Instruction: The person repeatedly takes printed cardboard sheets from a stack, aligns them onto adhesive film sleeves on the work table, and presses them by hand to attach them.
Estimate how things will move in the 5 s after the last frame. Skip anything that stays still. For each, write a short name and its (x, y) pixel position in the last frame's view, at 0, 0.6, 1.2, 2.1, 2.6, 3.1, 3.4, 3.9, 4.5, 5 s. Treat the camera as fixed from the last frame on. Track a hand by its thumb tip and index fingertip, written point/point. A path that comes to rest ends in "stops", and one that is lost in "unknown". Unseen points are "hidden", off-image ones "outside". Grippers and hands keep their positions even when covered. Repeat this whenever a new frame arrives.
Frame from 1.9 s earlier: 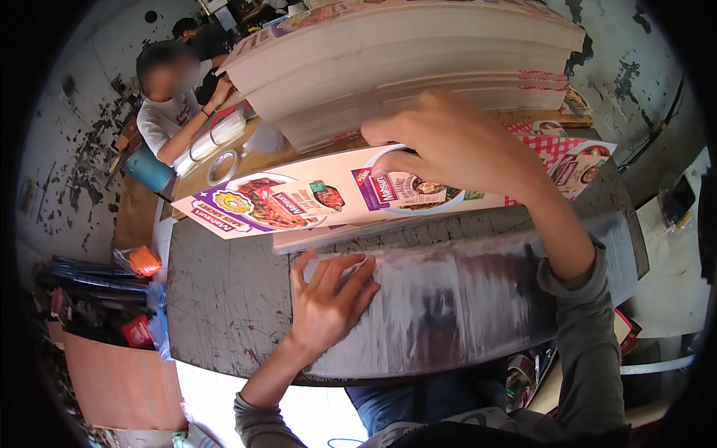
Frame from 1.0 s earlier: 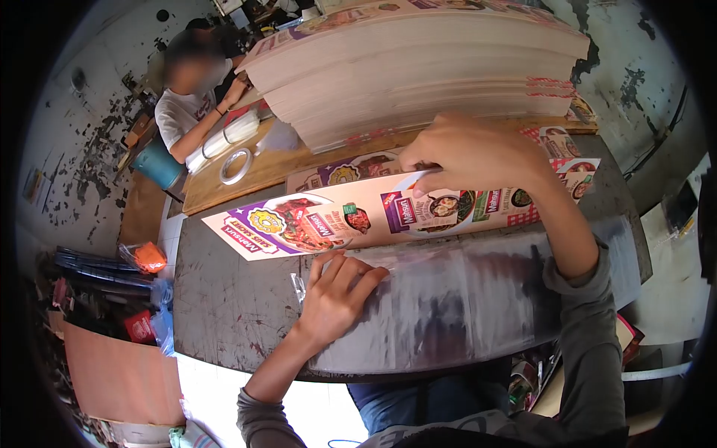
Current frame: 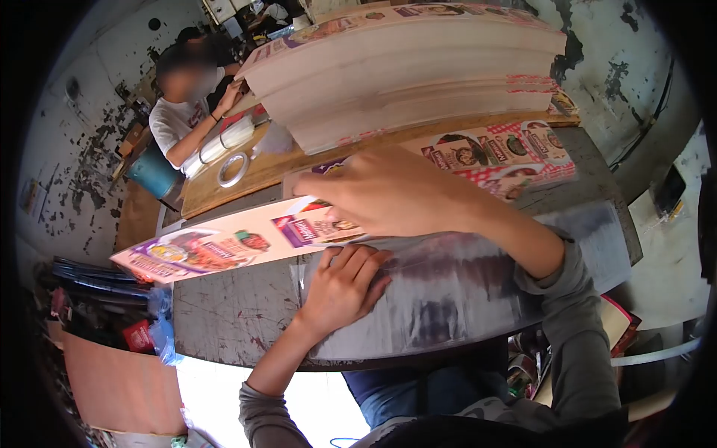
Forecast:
printed Mahsuri cardboard sheet: (314, 226) (223, 172) (406, 214) (467, 203) (463, 206) (464, 198) (464, 199) (465, 203) (465, 229) (464, 238)
clear plastic film sleeve: (454, 291) (448, 298) (445, 304) (440, 298) (446, 298) (447, 296) (447, 296) (445, 296) (451, 301) (459, 304)
left hand: (384, 277)/(382, 261) (375, 276)/(381, 267) (360, 262)/(351, 262) (295, 254)/(285, 254) (305, 276)/(302, 287) (304, 269)/(304, 282) (306, 266)/(304, 282) (303, 262)/(301, 279) (302, 270)/(305, 278) (297, 270)/(299, 282)
right hand: (346, 207)/(333, 186) (213, 145)/(215, 123) (435, 196)/(421, 177) (521, 183)/(518, 167) (506, 181)/(512, 175) (489, 179)/(514, 171) (489, 180)/(509, 171) (490, 185)/(497, 176) (488, 205)/(495, 199) (486, 219)/(504, 203)

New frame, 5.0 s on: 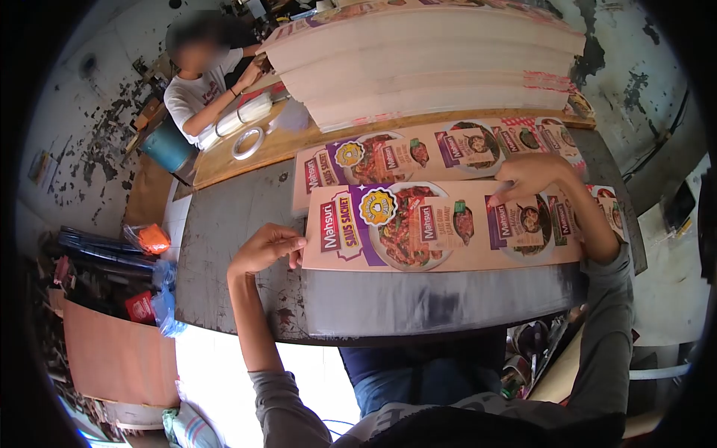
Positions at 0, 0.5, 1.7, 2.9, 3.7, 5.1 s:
printed Mahsuri cardboard sheet: (470, 224) (466, 231) (472, 247) (475, 260) (475, 263) (472, 269)
clear plastic film sleeve: (459, 288) (451, 290) (466, 259) (475, 262) (475, 263) (472, 269)
left hand: (302, 241)/(304, 253) (306, 237)/(305, 255) (369, 264)/(352, 221) (361, 256)/(350, 227) (356, 247)/(339, 231) (345, 238)/(334, 236)
right hand: (494, 207)/(513, 193) (440, 225)/(438, 181) (568, 236)/(574, 190) (567, 229)/(581, 198) (571, 223)/(585, 204) (595, 207)/(606, 202)

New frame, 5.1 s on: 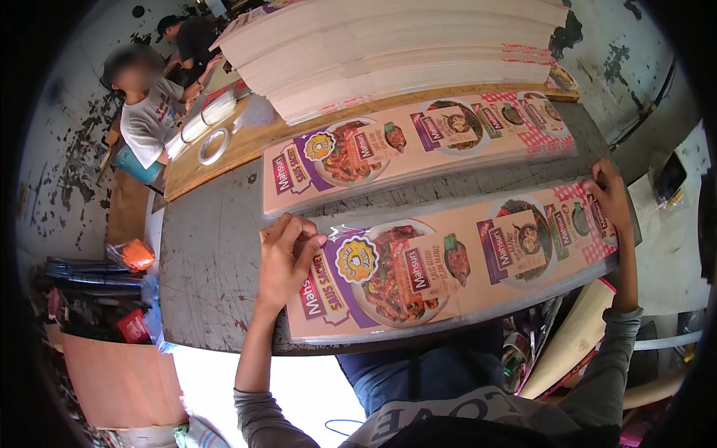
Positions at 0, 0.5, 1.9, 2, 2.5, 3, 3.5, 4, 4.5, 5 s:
printed Mahsuri cardboard sheet: (463, 259) (463, 257) (449, 233) (441, 200) (416, 142) (413, 129) stops
clear plastic film sleeve: (463, 259) (463, 257) (449, 233) (441, 200) (416, 142) (413, 129) stops
printed Mahsuri cardboard sheet: hidden hidden hidden hidden hidden hidden hidden hidden outside (436, 15)
left hand: (322, 239)/(310, 239) (319, 237)/(309, 238) (225, 218)/(220, 206) (219, 192)/(214, 181) (292, 212)/(258, 160) (294, 209)/(264, 157) (390, 251)/(388, 209) (393, 255)/(396, 226) (391, 249)/(392, 220) (388, 245)/(385, 226)
right hand: (586, 183)/(598, 177) (589, 170)/(601, 176) (608, 152)/(607, 142) (605, 124)/(603, 116) (561, 129)/(562, 108) (553, 147)/(547, 102) (533, 53)/(528, 28) outside outside (527, 58)/(503, 21)

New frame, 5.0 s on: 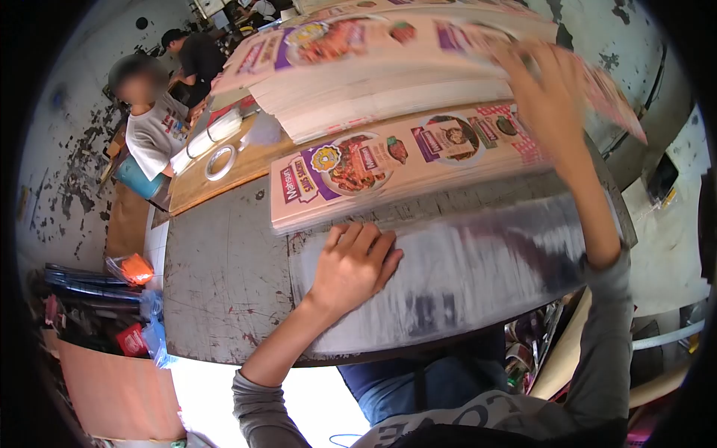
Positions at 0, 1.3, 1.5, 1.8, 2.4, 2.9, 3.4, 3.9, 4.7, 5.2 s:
printed Mahsuri cardboard sheet: (437, 40) (407, 110) (266, 110) (235, 149) (272, 129) (401, 194) (462, 193) (465, 211) (457, 204) (444, 183)
clear plastic film sleeve: (448, 280) (461, 277) (462, 276) (453, 286) (456, 288) (446, 285) (452, 284) (449, 297) (443, 290) (441, 282)
left hand: (394, 257)/(392, 238) (426, 275)/(415, 260) (418, 283)/(424, 280) (414, 280)/(417, 280) (418, 280)/(415, 277) (391, 245)/(374, 252) (294, 230)/(277, 230) (324, 291)/(303, 286) (287, 262)/(290, 260) (296, 263)/(299, 261)
right hand: (518, 77)/(497, 44) (453, 97)/(471, 64) (283, 79)/(321, 43) (230, 118)/(277, 81) (295, 103)/(318, 87) (433, 169)/(437, 143) (505, 170)/(517, 151) (501, 192)/(510, 173) (463, 195)/(469, 171) (442, 165)/(448, 144)

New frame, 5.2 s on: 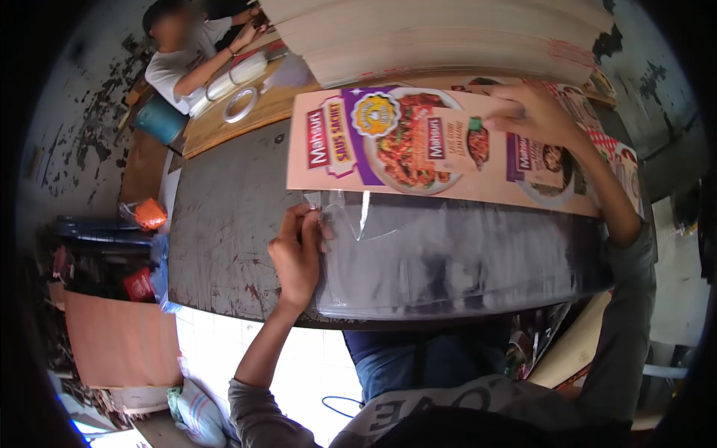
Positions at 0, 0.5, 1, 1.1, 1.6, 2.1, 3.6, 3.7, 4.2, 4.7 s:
printed Mahsuri cardboard sheet: (484, 149) (494, 143) (498, 142) (495, 145) (493, 151) (497, 150) (495, 155) (495, 155) (496, 155) (497, 148)
left hand: (310, 214)/(314, 212) (302, 210)/(314, 216) (300, 207)/(313, 217) stops
right hand: (485, 129)/(493, 108) (502, 126)/(515, 110) (506, 122)/(513, 100) (505, 126)/(512, 108) (499, 132)/(512, 117) (500, 134)/(514, 117) (498, 138)/(515, 121) (501, 134)/(514, 117) (505, 140)/(507, 116) (504, 129)/(516, 112)

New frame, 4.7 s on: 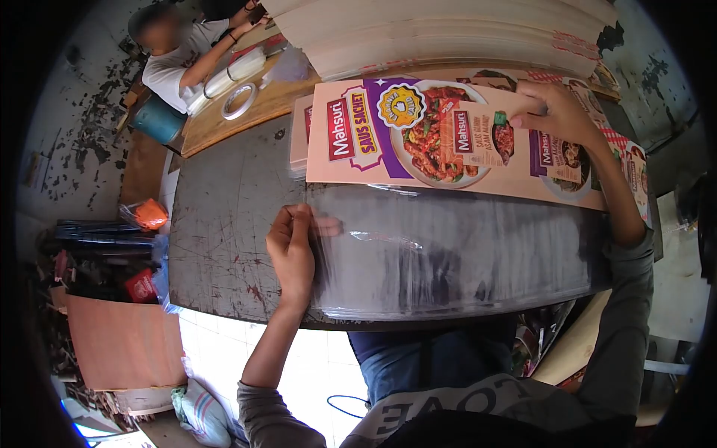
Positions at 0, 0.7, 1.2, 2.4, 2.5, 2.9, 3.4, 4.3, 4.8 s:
printed Mahsuri cardboard sheet: (505, 142) (502, 149) (503, 148) (505, 142) (506, 144) (506, 147) (506, 149) (506, 151) (505, 195)
right hand: (512, 123)/(524, 106) (507, 129)/(527, 116) (509, 128)/(527, 115) (512, 125)/(519, 105) (512, 125)/(520, 106) (513, 127)/(528, 111) (515, 127)/(527, 109) (513, 135)/(521, 114) (507, 173)/(526, 151)

